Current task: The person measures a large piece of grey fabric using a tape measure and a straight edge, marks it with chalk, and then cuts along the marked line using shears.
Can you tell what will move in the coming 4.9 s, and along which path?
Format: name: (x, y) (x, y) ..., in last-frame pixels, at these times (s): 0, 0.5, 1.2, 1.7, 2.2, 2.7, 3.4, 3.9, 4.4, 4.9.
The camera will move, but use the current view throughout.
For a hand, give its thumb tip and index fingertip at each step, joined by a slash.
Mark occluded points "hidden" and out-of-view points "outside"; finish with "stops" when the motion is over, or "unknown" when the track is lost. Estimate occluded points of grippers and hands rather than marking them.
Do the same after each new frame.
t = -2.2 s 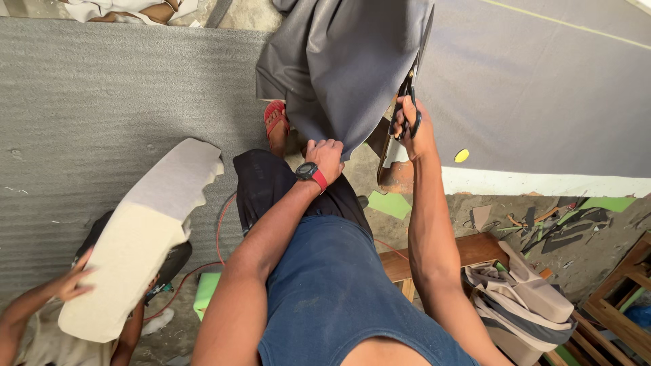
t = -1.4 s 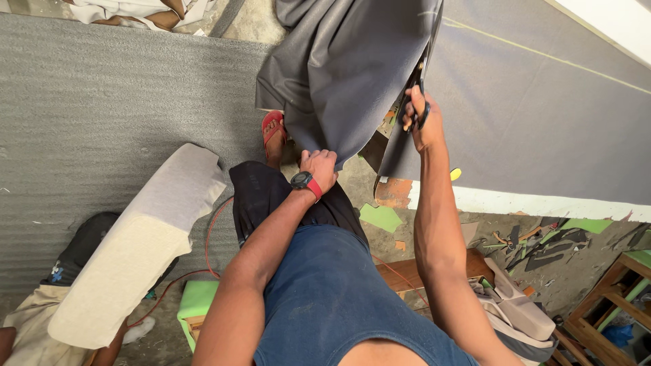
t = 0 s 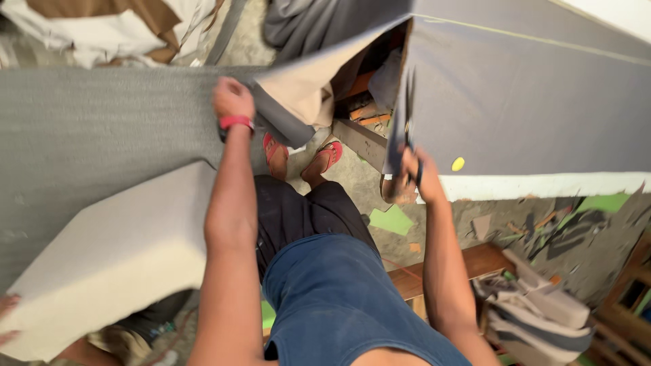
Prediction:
black-handled shears: (409, 137) (431, 207) (447, 151) (454, 152) (444, 139) (407, 95) (342, 16) (350, 12) (368, 10) (376, 11)
large grey fabric: (437, 71) (466, 65) (466, 65) (466, 65) (466, 65) (466, 65) outside (380, 1) (362, 8) (346, 9)
left hand: (240, 84)/(237, 85) (385, 133)/(374, 130) (414, 53)/(418, 32) (411, 8)/outside (389, 8)/outside (387, 27)/(388, 11) (385, 4)/(399, 2) (385, 1)/(397, 0) outside outside
right hand: (406, 154)/(399, 154) (420, 212)/(409, 207) (421, 146)/(432, 162) (430, 136)/(442, 158) (419, 138)/(440, 146) unknown

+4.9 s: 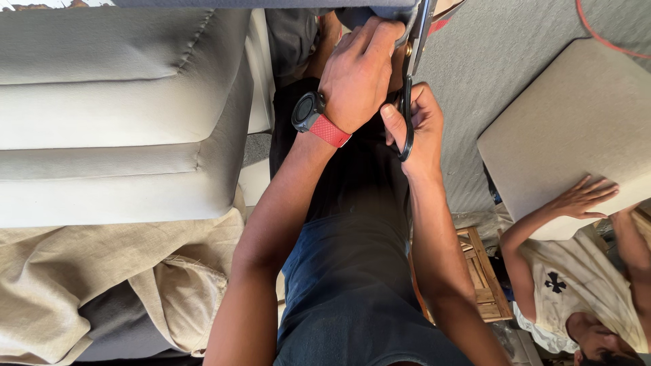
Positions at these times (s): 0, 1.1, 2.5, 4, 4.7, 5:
black-handled shears: (410, 59) (438, 29) outside hidden hidden hidden
large grey fabric: (366, 5) outside stops
left hand: (387, 53)/(398, 27) (396, 61)/(410, 27) (420, 45)/(436, 12) outside outside outside
right hand: (387, 107)/(401, 109) (418, 91)/(426, 102) outside unknown

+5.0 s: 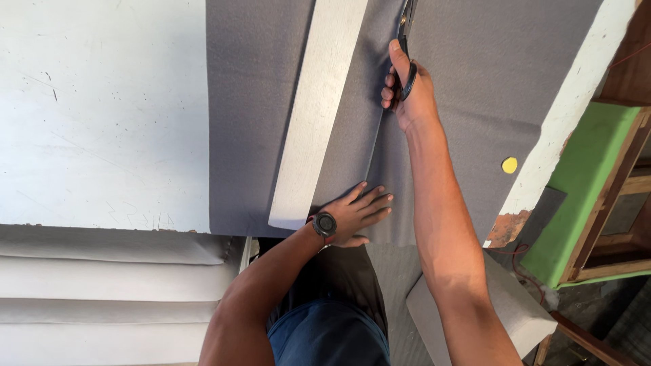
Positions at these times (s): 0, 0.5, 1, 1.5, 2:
black-handled shears: (405, 28) outside outside outside (536, 167)
left hand: (365, 243)/(388, 208) (365, 244)/(387, 209) (366, 243)/(388, 209) (367, 240)/(388, 206) (410, 191)/(421, 151)
right hand: (397, 44)/(396, 71) outside/(410, 12) outside outside (529, 201)/(522, 203)

